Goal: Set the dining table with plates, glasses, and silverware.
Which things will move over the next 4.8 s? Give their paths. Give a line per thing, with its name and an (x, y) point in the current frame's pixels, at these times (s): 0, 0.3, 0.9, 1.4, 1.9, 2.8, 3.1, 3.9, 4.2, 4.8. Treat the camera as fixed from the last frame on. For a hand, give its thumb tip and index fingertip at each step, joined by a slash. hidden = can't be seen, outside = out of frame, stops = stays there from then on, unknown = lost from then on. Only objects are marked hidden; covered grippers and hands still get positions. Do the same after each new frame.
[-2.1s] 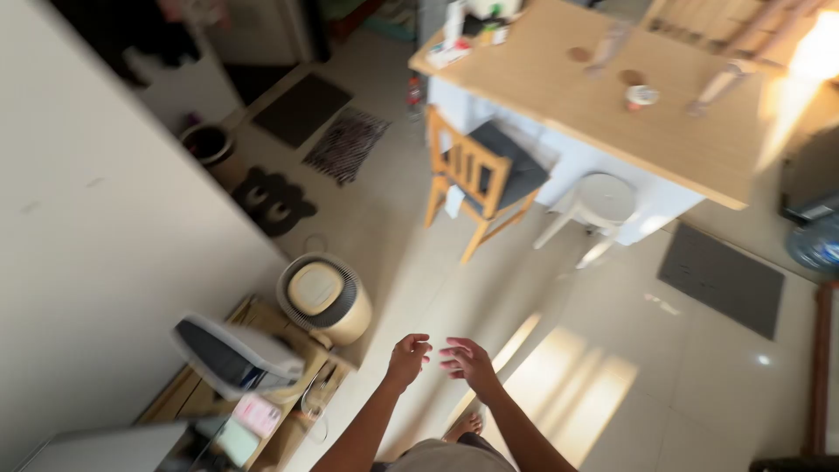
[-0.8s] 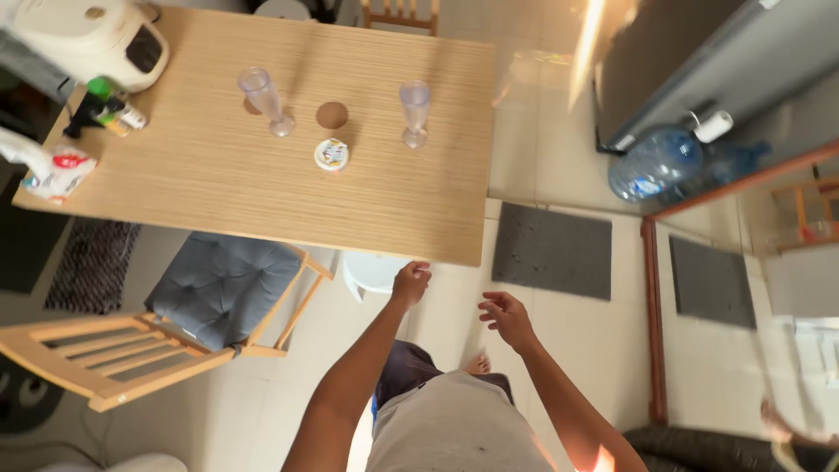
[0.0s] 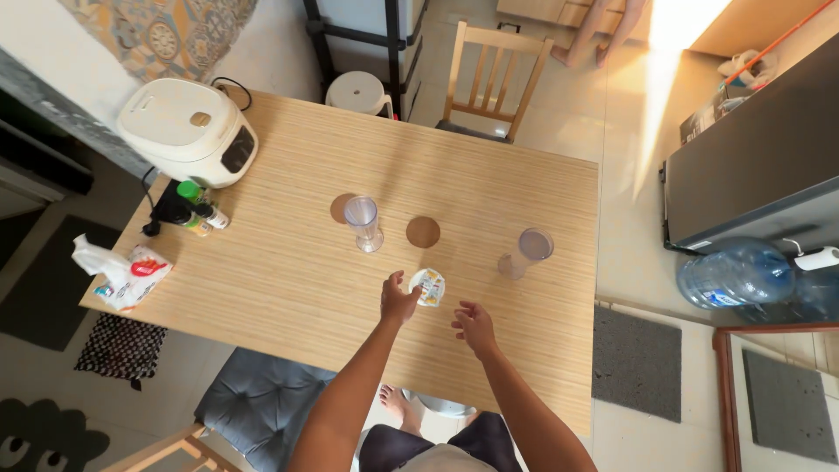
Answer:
tall clear footed glass: (364, 223) (364, 223) (405, 217) (417, 217) (389, 217) (380, 205) (379, 213) (365, 216) (360, 207) (360, 207)
tall clear footed glass: (526, 253) (526, 253) (526, 253) (526, 253) (526, 253) (526, 253) (526, 253) (526, 253) (526, 253) (585, 214)
round brown coaster: (343, 208) (343, 208) (343, 208) (389, 214) (375, 226) hidden hidden (377, 219) stops
round brown coaster: (422, 232) (422, 232) (422, 232) (422, 232) (422, 232) (422, 232) (422, 232) (422, 232) (422, 232) (480, 200)
left hand: (420, 287)/(401, 271) (379, 248)/(349, 236) (381, 205)/(365, 177) (386, 217)/(381, 181) (376, 229)/(359, 195) (381, 209)/(375, 178) (380, 215)/(374, 189) (375, 219)/(357, 196) (397, 249)/(392, 238) (485, 215)/(476, 177)
right hand: (457, 311)/(459, 302) (455, 269)/(461, 259) (387, 216)/(410, 184) (391, 205)/(409, 186) (361, 208)/(377, 187) (355, 196)/(374, 172) (353, 198)/(371, 173) (416, 239)/(427, 228) (534, 267)/(561, 269) (556, 235)/(565, 238)

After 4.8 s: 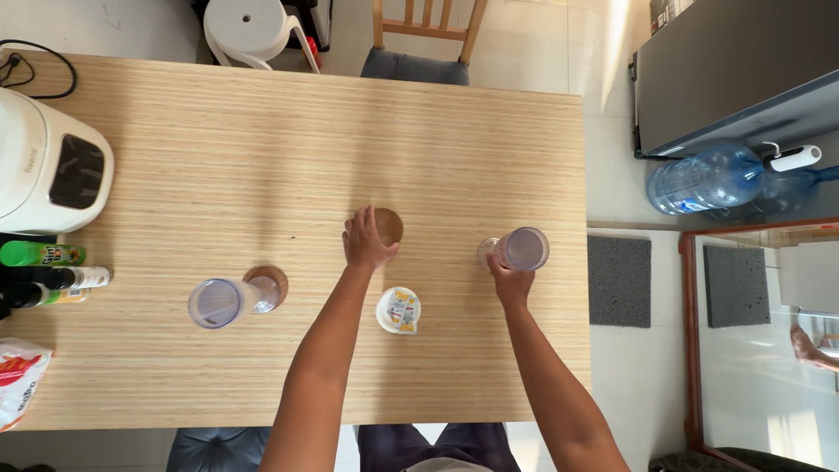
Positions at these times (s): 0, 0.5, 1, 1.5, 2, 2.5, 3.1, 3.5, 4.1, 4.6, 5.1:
tall clear footed glass: (235, 299) (235, 299) (235, 299) (235, 299) (235, 299) (235, 299) (235, 299) (235, 299) (266, 304) (246, 286) (230, 281)
tall clear footed glass: (514, 250) (493, 230) (467, 256) (451, 277) (426, 310) stops
round brown coaster: (384, 228) (420, 243) (440, 286) stops
small white cup with printed lid: (399, 311) (399, 311) (399, 311) (421, 343) (419, 378) (266, 444) (117, 385) (82, 374) stops
left hand: (397, 248)/(368, 205) (426, 264)/(415, 222) (433, 274)/(416, 249) (441, 374)/(405, 319) (427, 400)/(405, 352) (297, 454)/(239, 433) (163, 379)/(95, 377) (157, 372)/(78, 377) (255, 335)/(219, 306) (244, 306)/(227, 285) (239, 303)/(218, 277)
right hand: (487, 253)/(498, 251) (468, 238)/(481, 232) (445, 261)/(458, 249) (431, 284)/(444, 267) (458, 362)/(473, 339) (305, 447)/(293, 413) (243, 441)/(244, 410) (250, 432)/(252, 401) (210, 352)/(250, 299) (192, 323)/(221, 283) (194, 323)/(223, 280)

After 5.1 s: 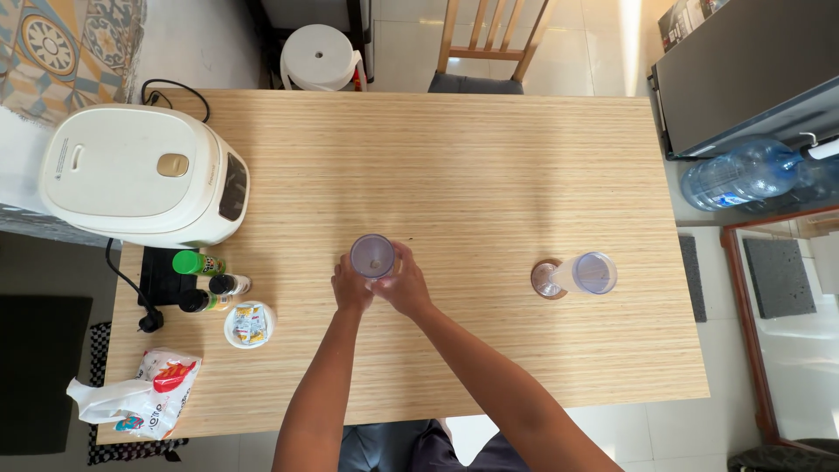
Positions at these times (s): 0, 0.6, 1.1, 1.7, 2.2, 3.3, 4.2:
tall clear footed glass: (372, 257) (361, 275) (361, 275) (361, 275) (361, 275) (361, 275) hidden
round brown coaster: (549, 278) (549, 278) (544, 277) (554, 298) (554, 298) hidden hidden
left hand: (378, 279)/(359, 254) (444, 317)/(426, 302) (569, 288)/(552, 250) (560, 313)/(541, 288) (639, 442)/(626, 418) (749, 292)/(733, 278) (724, 40)/(708, 33)
right hand: (369, 284)/(394, 246) (541, 308)/(578, 294) (552, 286)/(562, 279) (581, 312)/(596, 289) (655, 432)/(661, 410) outside outside

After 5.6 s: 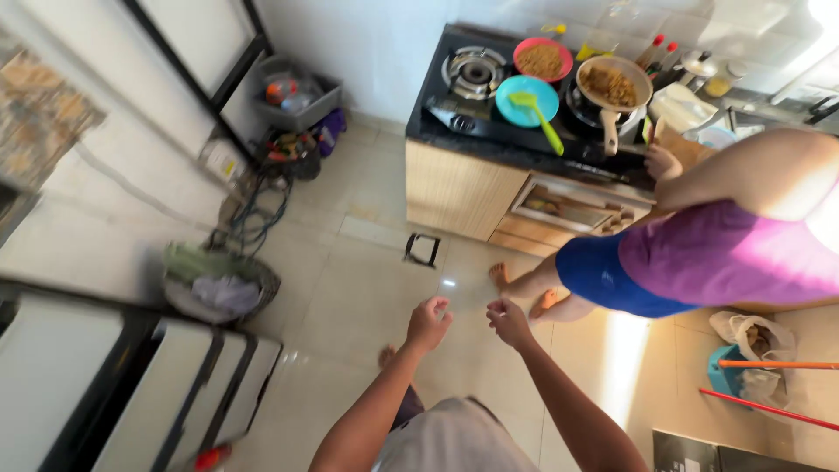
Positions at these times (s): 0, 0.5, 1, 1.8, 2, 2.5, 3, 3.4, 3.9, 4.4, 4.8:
wooden pull-out drawer with wire rack: (461, 191) (461, 191) (453, 180) (443, 200) (443, 203) (435, 194) (436, 158) (431, 157) stops
left hand: (449, 311)/(445, 300) (442, 275)/(440, 267) (446, 252)/(445, 245) (457, 240)/(457, 231) (463, 238)/(464, 228) (471, 219)/(470, 215) (471, 174)/(470, 170) (465, 171)/(461, 171) (461, 172)/(457, 173) stops
right hand: (486, 310)/(488, 307) (494, 249)/(507, 236) (502, 204)/(519, 183) (500, 237)/(504, 231) (498, 249)/(504, 244) (506, 233)/(507, 236) (476, 181)/(483, 165) (476, 177)/(479, 163) (479, 161)/(480, 157) (479, 158)/(481, 151) (482, 160)/(487, 160)

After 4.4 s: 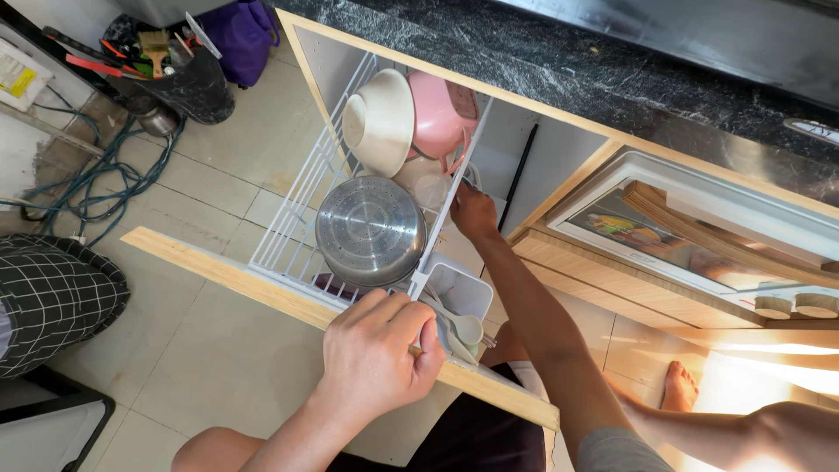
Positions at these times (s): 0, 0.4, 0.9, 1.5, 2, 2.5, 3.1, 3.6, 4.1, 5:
wooden pull-out drawer with wire rack: (357, 269) (353, 269) (351, 268) (345, 268) (347, 266) (345, 262) (344, 264) (346, 277) (338, 281) (330, 274)
left hand: (429, 324)/(422, 328) (427, 317)/(418, 325) (427, 316)/(417, 327) (426, 312)/(410, 325) (425, 311)/(411, 324) (423, 305)/(408, 315) (413, 307)/(399, 319) (425, 277)/(408, 273) (417, 279)/(405, 284) (404, 261)/(397, 268)
right hand: (453, 199)/(455, 188) (458, 206)/(465, 207) (451, 190)/(452, 184) (446, 192)/(447, 183) (433, 184)/(433, 168) (446, 185)/(446, 174) (442, 190)/(444, 184) (448, 190)/(447, 186) (430, 188)/(429, 178) (440, 202)/(445, 201)

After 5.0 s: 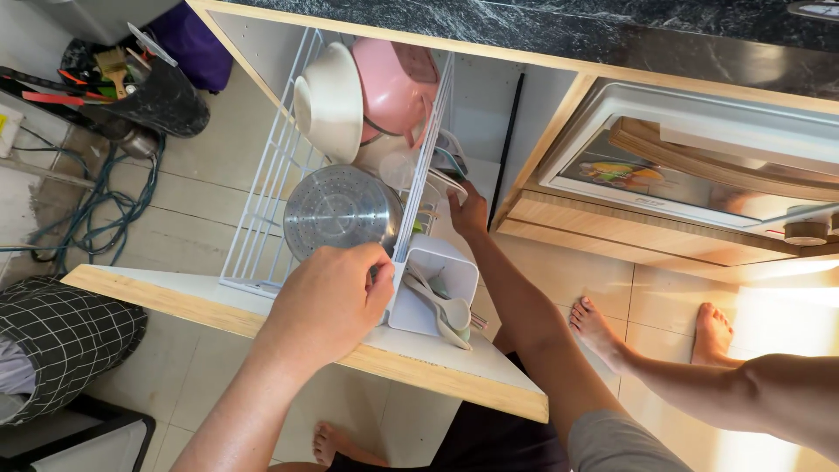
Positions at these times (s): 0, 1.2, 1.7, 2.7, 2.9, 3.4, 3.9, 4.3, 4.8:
wooden pull-out drawer with wire rack: (325, 282) (321, 273) (315, 274) (313, 271) (307, 272) (307, 267) (299, 270) (299, 273) (283, 260)
cream plate: (443, 181) (429, 173) (427, 172) (418, 173) (419, 172) (415, 169) (411, 173) (420, 176) (458, 182)
left hand: (390, 269)/(386, 275) (384, 274)/(379, 276) (382, 273)/(372, 277) (376, 275)/(370, 276) (370, 275)/(363, 275) (364, 268)/(361, 268) (349, 268)/(347, 268) (351, 273)/(347, 272) (350, 262)/(343, 238)
right hand: (450, 189)/(456, 187) (429, 190)/(429, 180) (412, 189)/(416, 184) (437, 183)/(441, 181) (439, 187)/(443, 184) (439, 186)/(443, 184) (442, 193)/(447, 191) (459, 197)/(464, 198) (522, 222)/(525, 222)

